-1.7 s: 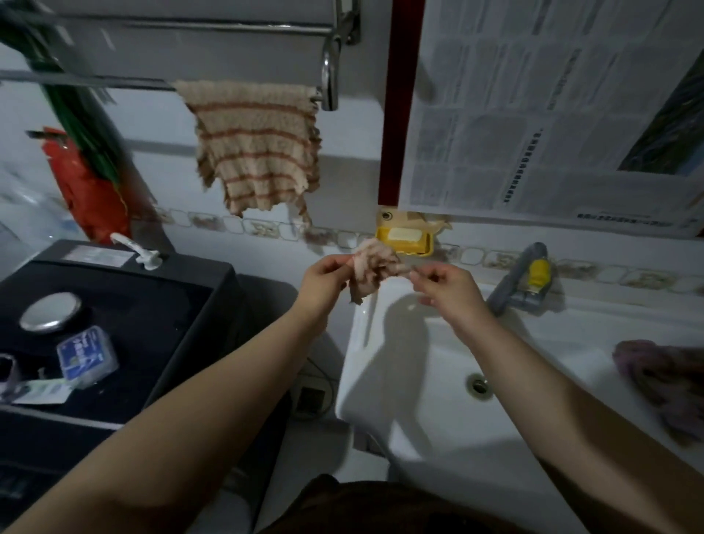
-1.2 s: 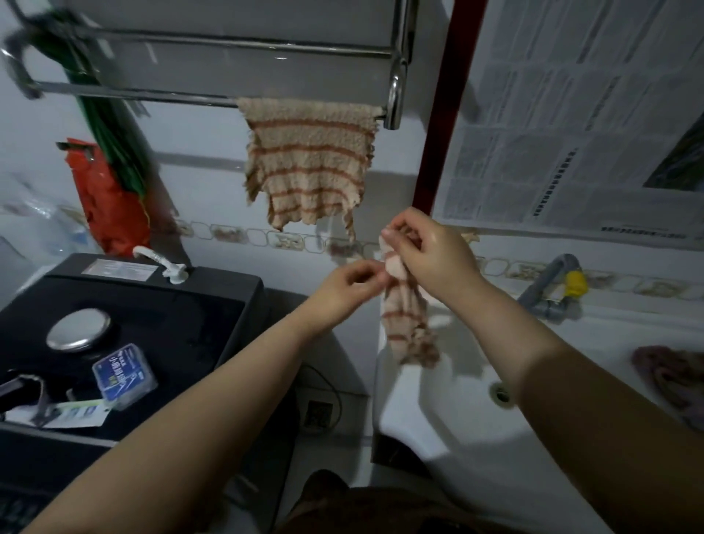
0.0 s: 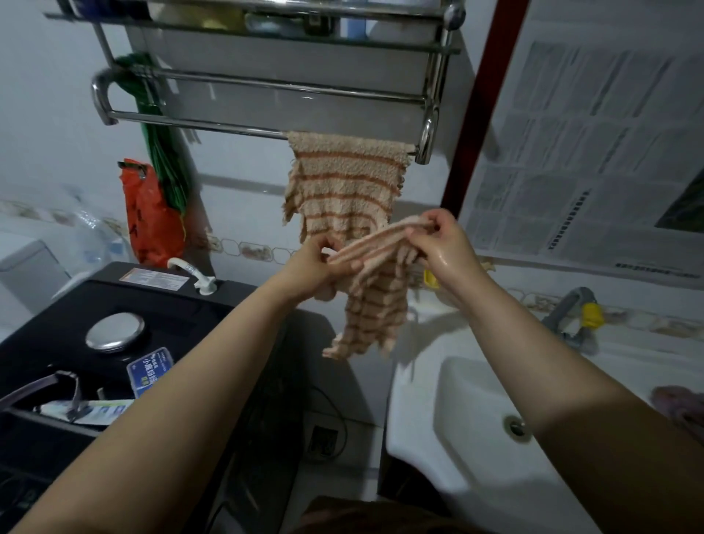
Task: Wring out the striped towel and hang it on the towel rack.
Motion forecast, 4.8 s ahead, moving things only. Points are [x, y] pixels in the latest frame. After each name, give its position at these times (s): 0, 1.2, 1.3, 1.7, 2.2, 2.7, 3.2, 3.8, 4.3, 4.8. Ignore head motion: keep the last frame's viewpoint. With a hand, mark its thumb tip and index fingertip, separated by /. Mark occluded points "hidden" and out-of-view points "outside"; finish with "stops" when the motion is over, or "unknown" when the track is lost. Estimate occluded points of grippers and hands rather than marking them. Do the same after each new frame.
beige towel with orange stripes: [374, 284] [352, 240] [356, 230] [357, 126] [342, 150] [344, 139] [338, 143] [342, 146] [338, 135] [337, 104]
left hand: [360, 262]/[344, 259] [285, 160]/[308, 162] [280, 130]/[300, 131] [331, 147]/[330, 123] [322, 66]/[319, 74] [331, 77]/[326, 84] [325, 85]/[325, 77] [339, 96]/[337, 91] [311, 86]/[295, 87] [312, 74]/[306, 82]
right hand: [405, 228]/[412, 225] [438, 180]/[415, 191] [433, 153]/[407, 158] [362, 153]/[359, 95] [359, 78]/[374, 81] [378, 94]/[380, 96] [327, 103]/[326, 105] [359, 90]/[365, 79] [367, 122]/[378, 113] [379, 75]/[376, 89]

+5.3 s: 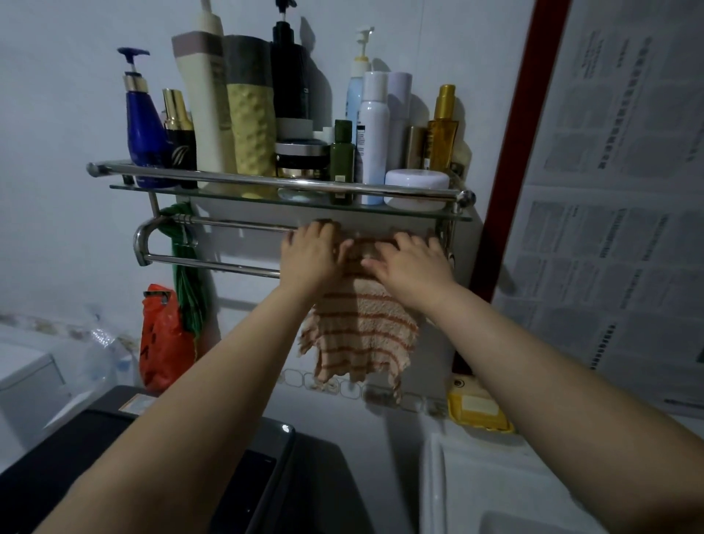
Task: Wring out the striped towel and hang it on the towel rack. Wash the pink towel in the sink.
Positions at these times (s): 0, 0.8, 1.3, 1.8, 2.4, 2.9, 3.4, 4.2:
beige towel with orange stripes: [361, 255] [381, 265] [381, 265] hidden hidden hidden hidden hidden
left hand: [347, 238]/[333, 226] [427, 324]/[428, 309] [607, 523]/[597, 519] outside outside outside/[586, 532] outside [633, 525]/outside
right hand: [366, 256]/[376, 249] [459, 320]/[449, 305] [619, 517]/[603, 509] outside outside outside outside [652, 467]/[647, 483]

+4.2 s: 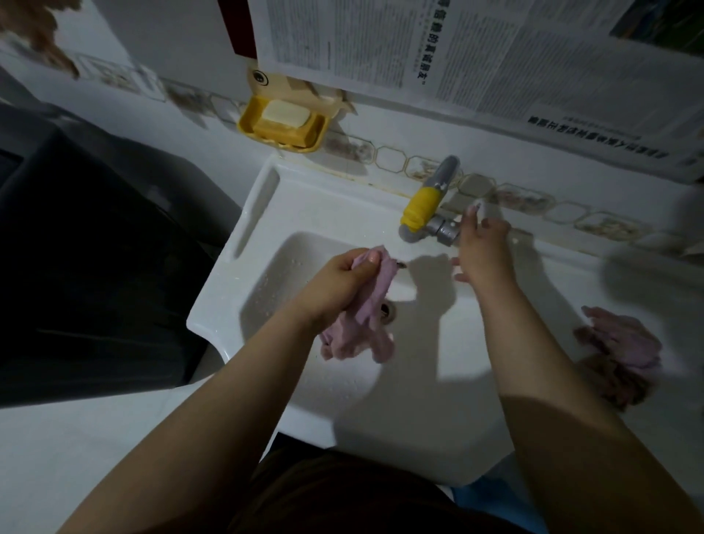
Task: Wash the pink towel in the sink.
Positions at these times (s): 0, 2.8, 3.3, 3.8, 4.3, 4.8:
pink towel: [363, 312] [403, 309] [380, 298] [407, 295] [414, 290] [393, 295]
left hand: [379, 255]/[386, 275] [397, 245]/[413, 266] [352, 240]/[349, 243] [390, 230]/[406, 242] [398, 236]/[418, 265] [370, 226]/[388, 258]
right hand: [457, 205]/[464, 222] [396, 213]/[393, 243] [399, 266]/[407, 281] [399, 216]/[400, 242] [401, 211]/[402, 236] [402, 226]/[400, 245]

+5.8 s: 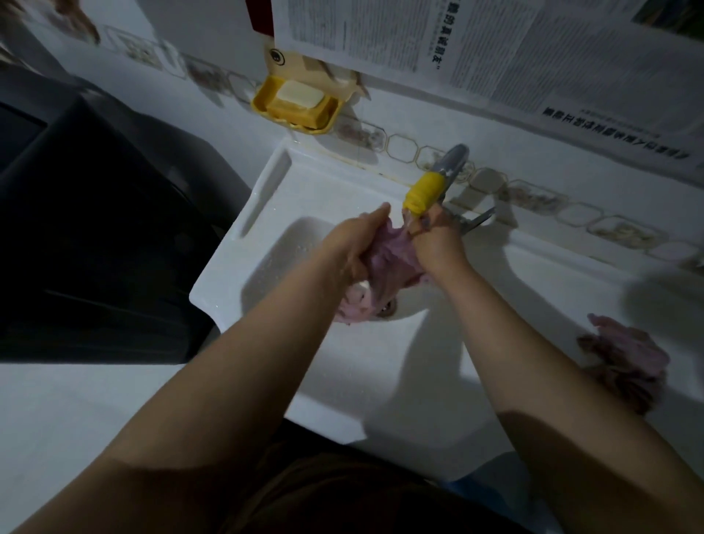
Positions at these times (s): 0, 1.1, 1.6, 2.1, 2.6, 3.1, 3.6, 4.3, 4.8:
pink towel: [385, 270] [381, 290] [381, 261] [382, 307] [379, 277] [394, 281] [370, 301] [390, 262] [372, 293]
left hand: [392, 210]/[397, 233] [384, 219]/[402, 239] [364, 205]/[366, 217] [387, 219]/[396, 233] [372, 225]/[360, 243] [393, 218]/[405, 239] [368, 211]/[380, 229] [394, 231]/[382, 255] [379, 214]/[394, 230]
right hand: [409, 208]/[409, 217] [390, 196]/[388, 229] [402, 238]/[404, 249] [388, 205]/[385, 231] [395, 276]/[416, 277] [393, 199]/[393, 231] [374, 203]/[369, 233] [402, 215]/[393, 228] [371, 210]/[380, 244]

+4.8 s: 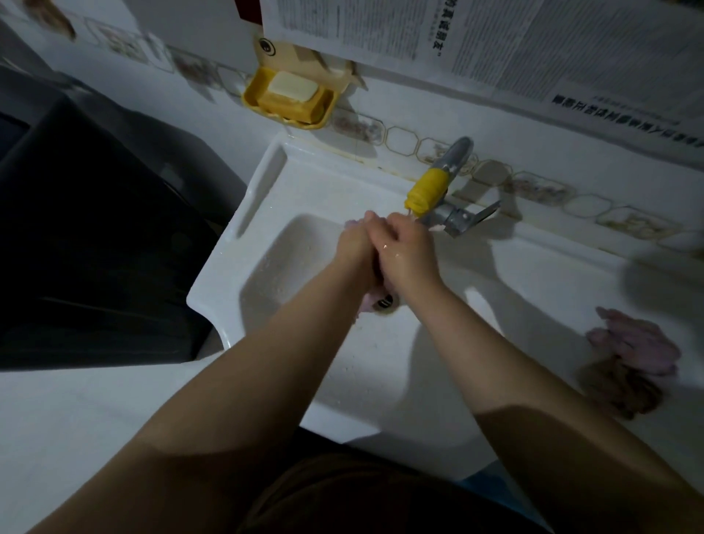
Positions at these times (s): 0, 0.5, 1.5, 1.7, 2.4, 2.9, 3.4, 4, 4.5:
pink towel: [374, 295] [384, 288] [370, 286] [401, 286] [378, 265] [389, 265] [381, 266] [387, 293] [377, 270]
left hand: [379, 212]/[395, 228] [391, 214]/[406, 233] [378, 207]/[384, 226] [400, 224]/[409, 241] [370, 238]/[368, 258] [379, 230]/[376, 240] [367, 217]/[376, 229] [387, 222]/[403, 239] [376, 238]/[369, 248]
right hand: [371, 209]/[381, 244] [392, 196]/[391, 223] [375, 205]/[373, 241] [406, 211]/[403, 229] [399, 245]/[405, 238] [401, 221]/[404, 218] [392, 216]/[394, 240] [388, 199]/[390, 232] [389, 242]/[388, 238]

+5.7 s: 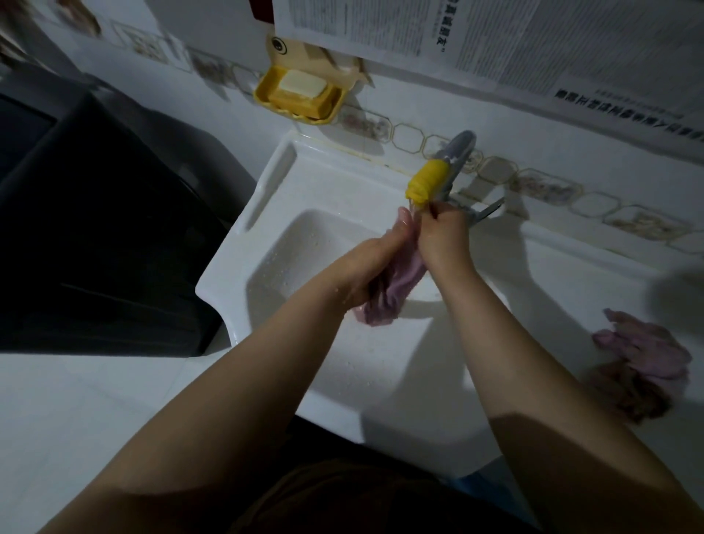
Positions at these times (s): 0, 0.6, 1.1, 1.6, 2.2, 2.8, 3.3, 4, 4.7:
pink towel: [396, 281] [386, 271] [371, 246] [392, 258] [401, 269] [393, 238] [410, 277] [402, 262] [399, 248]
left hand: [415, 211]/[423, 257] [380, 219]/[392, 240] [343, 150]/[368, 185] [372, 202]/[380, 215] [418, 220]/[419, 238] [389, 188]/[386, 201] [412, 215]/[427, 235] [402, 205]/[427, 236] [381, 203]/[390, 232]
right hand: [418, 199]/[414, 222] [407, 204]/[420, 193] [374, 270]/[382, 287] [413, 211]/[407, 233] [415, 205]/[411, 225] [400, 272]/[401, 272] [421, 200]/[407, 217] [411, 204]/[403, 230] [421, 210]/[414, 224]

